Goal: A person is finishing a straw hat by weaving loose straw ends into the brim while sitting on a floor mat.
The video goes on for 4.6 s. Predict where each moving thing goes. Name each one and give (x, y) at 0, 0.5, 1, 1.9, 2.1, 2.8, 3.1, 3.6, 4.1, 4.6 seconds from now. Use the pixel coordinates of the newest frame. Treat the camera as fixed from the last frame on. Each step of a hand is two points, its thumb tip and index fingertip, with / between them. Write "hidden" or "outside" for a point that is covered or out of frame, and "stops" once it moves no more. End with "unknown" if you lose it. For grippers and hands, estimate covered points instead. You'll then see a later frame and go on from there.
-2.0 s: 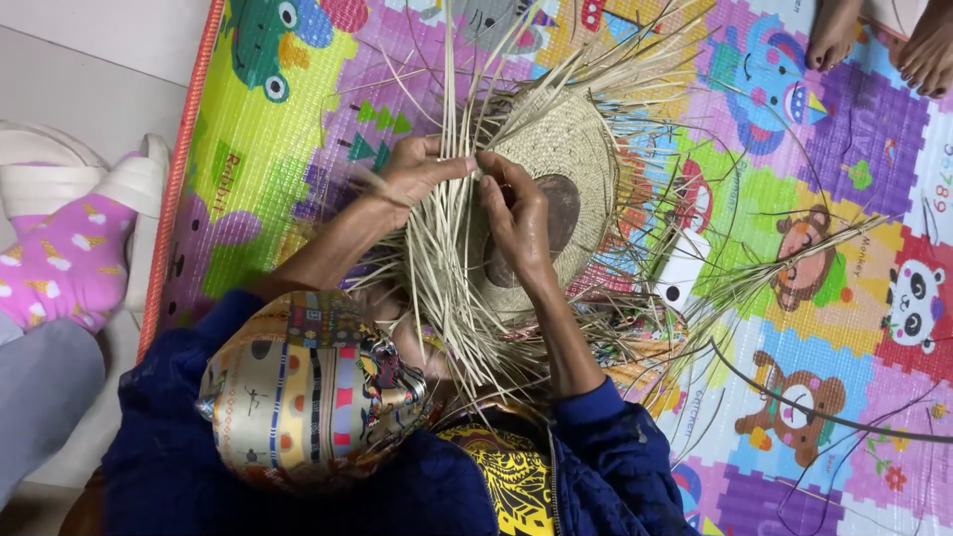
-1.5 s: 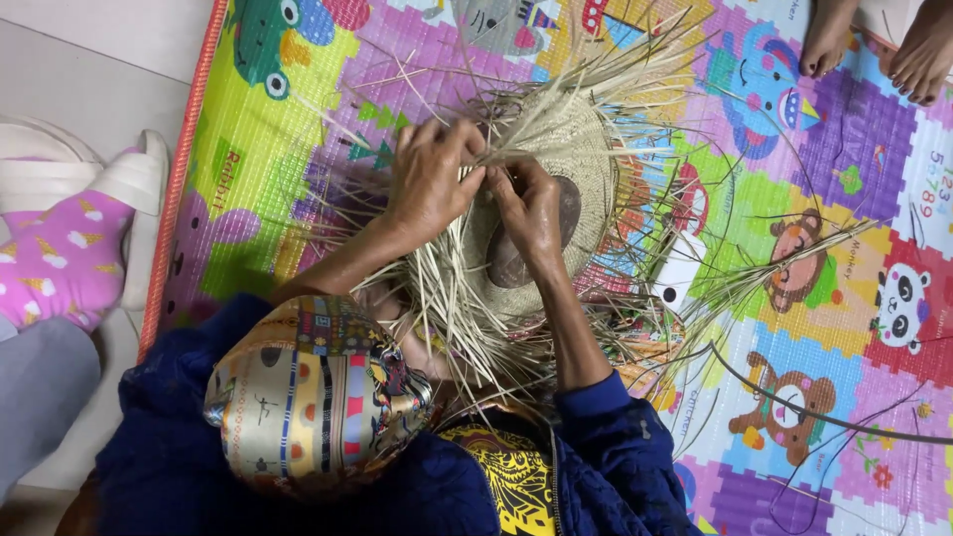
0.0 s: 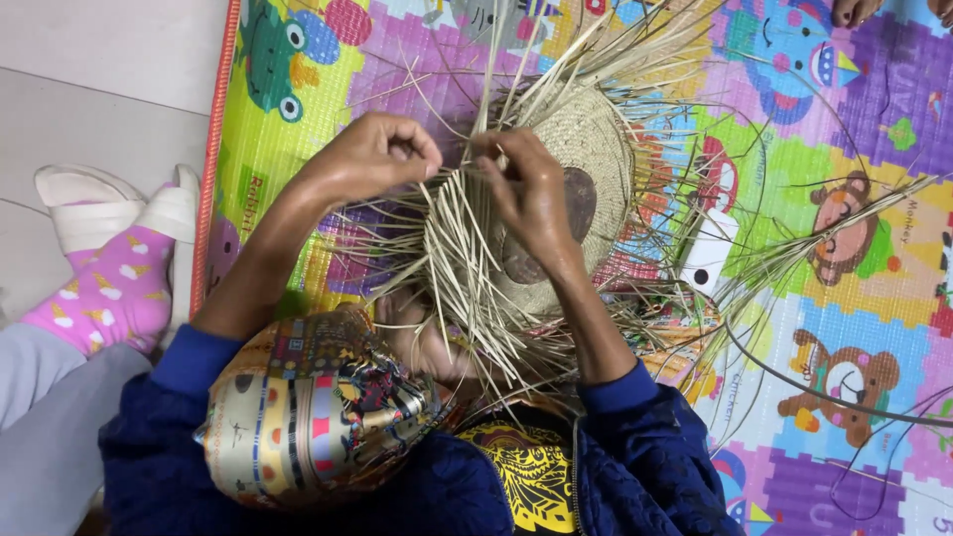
left hand: (430, 171)/(434, 165) (450, 173)/(452, 164) (461, 148)/(461, 143) (468, 150)/(464, 143) (463, 150)/(463, 144) (468, 141)/(460, 140) (467, 138)/(458, 137) (463, 129)/(457, 127) (468, 105)/(457, 104) (459, 47)/(449, 48)
right hand: (477, 165)/(473, 144) (477, 164)/(477, 155) (475, 155)/(472, 152) (468, 160)/(469, 157) stops

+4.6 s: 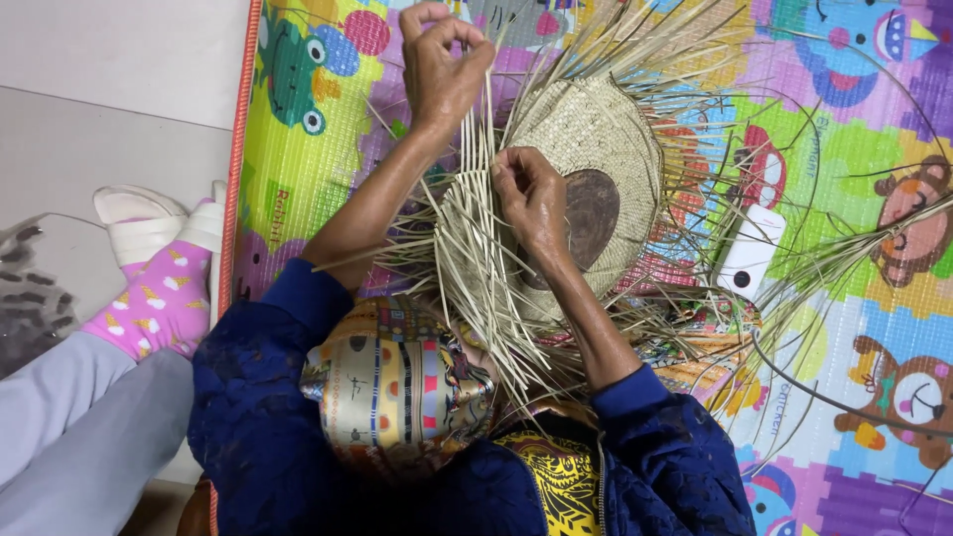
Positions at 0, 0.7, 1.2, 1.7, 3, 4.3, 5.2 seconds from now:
woven straw hat with brown centre: (555, 208) (560, 210) (557, 207) (557, 209) (564, 207) (569, 208) (581, 213)
left hand: (482, 50)/(472, 52) (439, 65)/(459, 63) (493, 151)/(491, 146) (495, 116)/(497, 113) (482, 141)/(492, 143) unknown

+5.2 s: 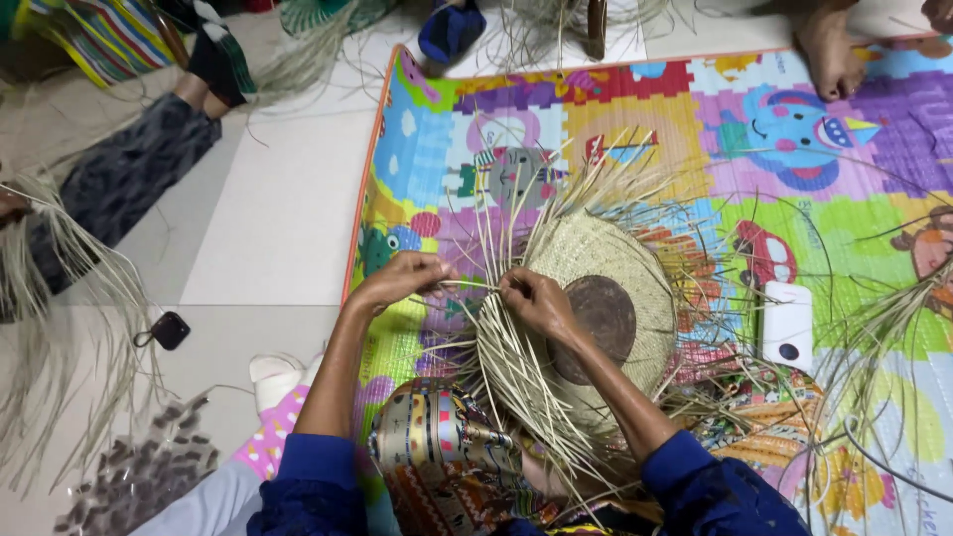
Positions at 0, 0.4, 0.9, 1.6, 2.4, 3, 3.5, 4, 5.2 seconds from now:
woven straw hat with brown centre: (581, 316) (591, 332) (557, 313) (553, 312) (557, 322) (553, 321) stops
left hand: (449, 267)/(454, 277) (483, 283)/(485, 295) (473, 297)/(466, 294) (458, 298)/(461, 303) (457, 307)/(460, 304) (461, 308)/(459, 297) (465, 305)/(458, 293) (466, 311)/(464, 295) (460, 298)/(463, 288)
right hand: (502, 294)/(500, 285) (463, 318)/(463, 307) (520, 310)/(520, 298) (490, 315)/(484, 301) (479, 307)/(481, 298) (474, 306)/(476, 299) (494, 331)/(484, 302) (468, 300)/(470, 289) (474, 313)/(475, 309)

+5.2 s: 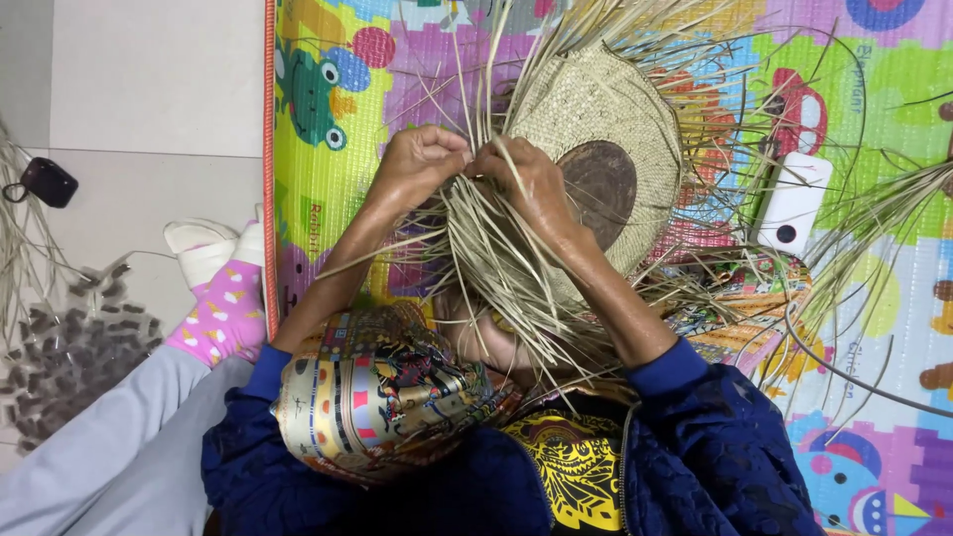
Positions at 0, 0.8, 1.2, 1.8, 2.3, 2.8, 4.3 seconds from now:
left hand: (459, 158)/(463, 145) (470, 165)/(467, 156) (466, 161)/(465, 171) (476, 158)/(468, 158) (481, 167)/(481, 167) (488, 165)/(480, 155) (480, 167)/(478, 164)
right hand: (476, 178)/(478, 173) (475, 170)/(486, 162) (491, 179)/(482, 178) (482, 166)/(494, 160) (484, 148)/(489, 147) (500, 159)/(502, 148) (497, 186)/(509, 175)

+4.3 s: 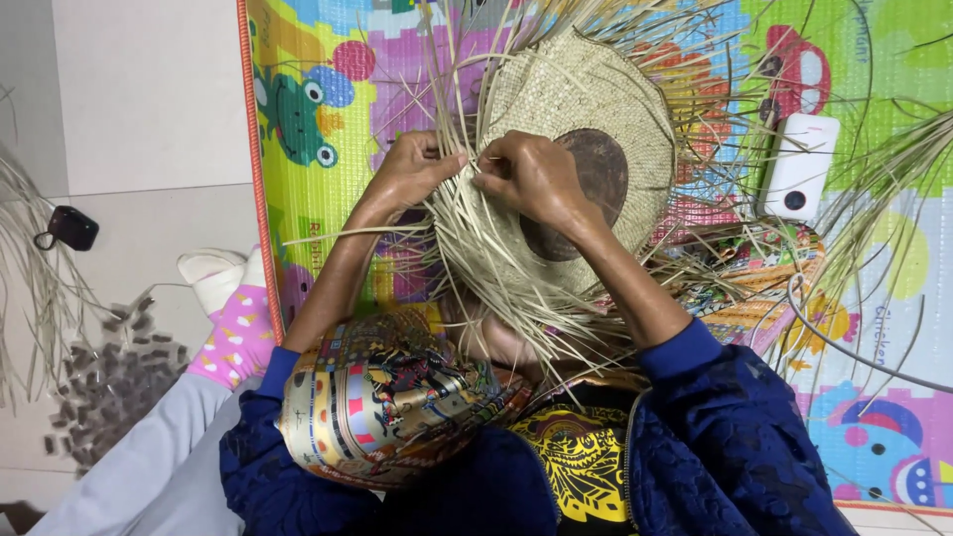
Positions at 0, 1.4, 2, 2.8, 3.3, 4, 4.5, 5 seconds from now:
woven straw hat with brown centre: (561, 176) (562, 179) (559, 175) (558, 176) (560, 176) (562, 172) (553, 170) (593, 157)
left hand: (459, 161)/(458, 158) (463, 159)/(460, 149) (468, 158)/(456, 165) (472, 153)/(461, 151) (472, 156)/(465, 149) (472, 140)/(457, 163) (426, 91)/(435, 116) (423, 14)/(437, 29)
right hand: (479, 178)/(491, 166) (470, 166)/(478, 152) (470, 129)/(468, 130) (473, 154)/(473, 146) (477, 132)/(475, 129) (455, 230)/(442, 233) (596, 264)/(575, 264) outside

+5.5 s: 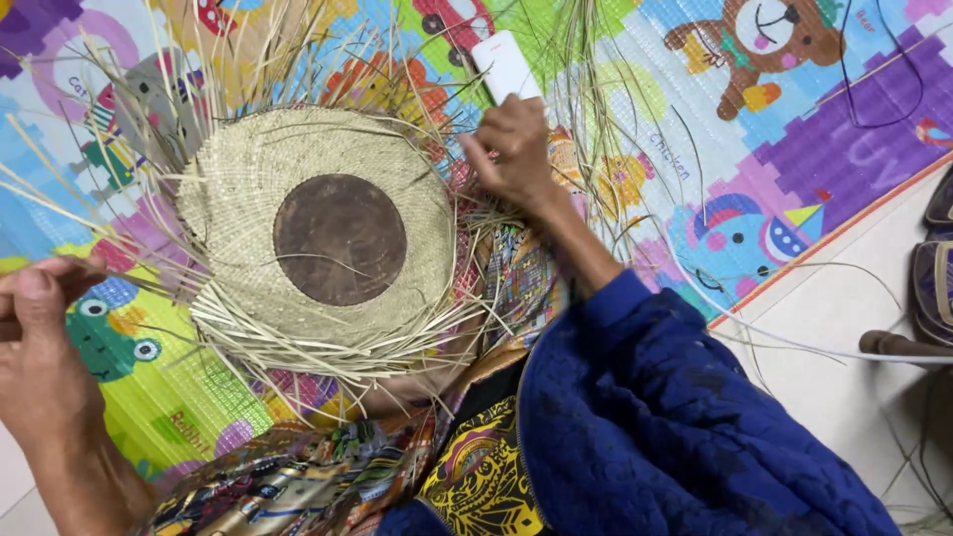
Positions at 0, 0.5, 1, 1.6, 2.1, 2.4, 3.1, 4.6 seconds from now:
woven straw hat with brown centre: (325, 231) (325, 231) (325, 231) (325, 231) (325, 231) (325, 231) (294, 156) (330, 183)
left hand: (26, 272)/(55, 274) outside/(21, 314) outside/(13, 276) (358, 346)/(359, 334) (363, 346)/(363, 330) (255, 272)/(278, 246) (56, 218)/(86, 179) (427, 337)/(403, 335)
right hand: (463, 132)/(473, 154) (425, 167)/(436, 186) (544, 30)/(524, 39) (503, 97)/(503, 87) (497, 106)/(505, 104) (462, 14)/(469, 9) (287, 112)/(280, 101) (327, 155)/(326, 146)

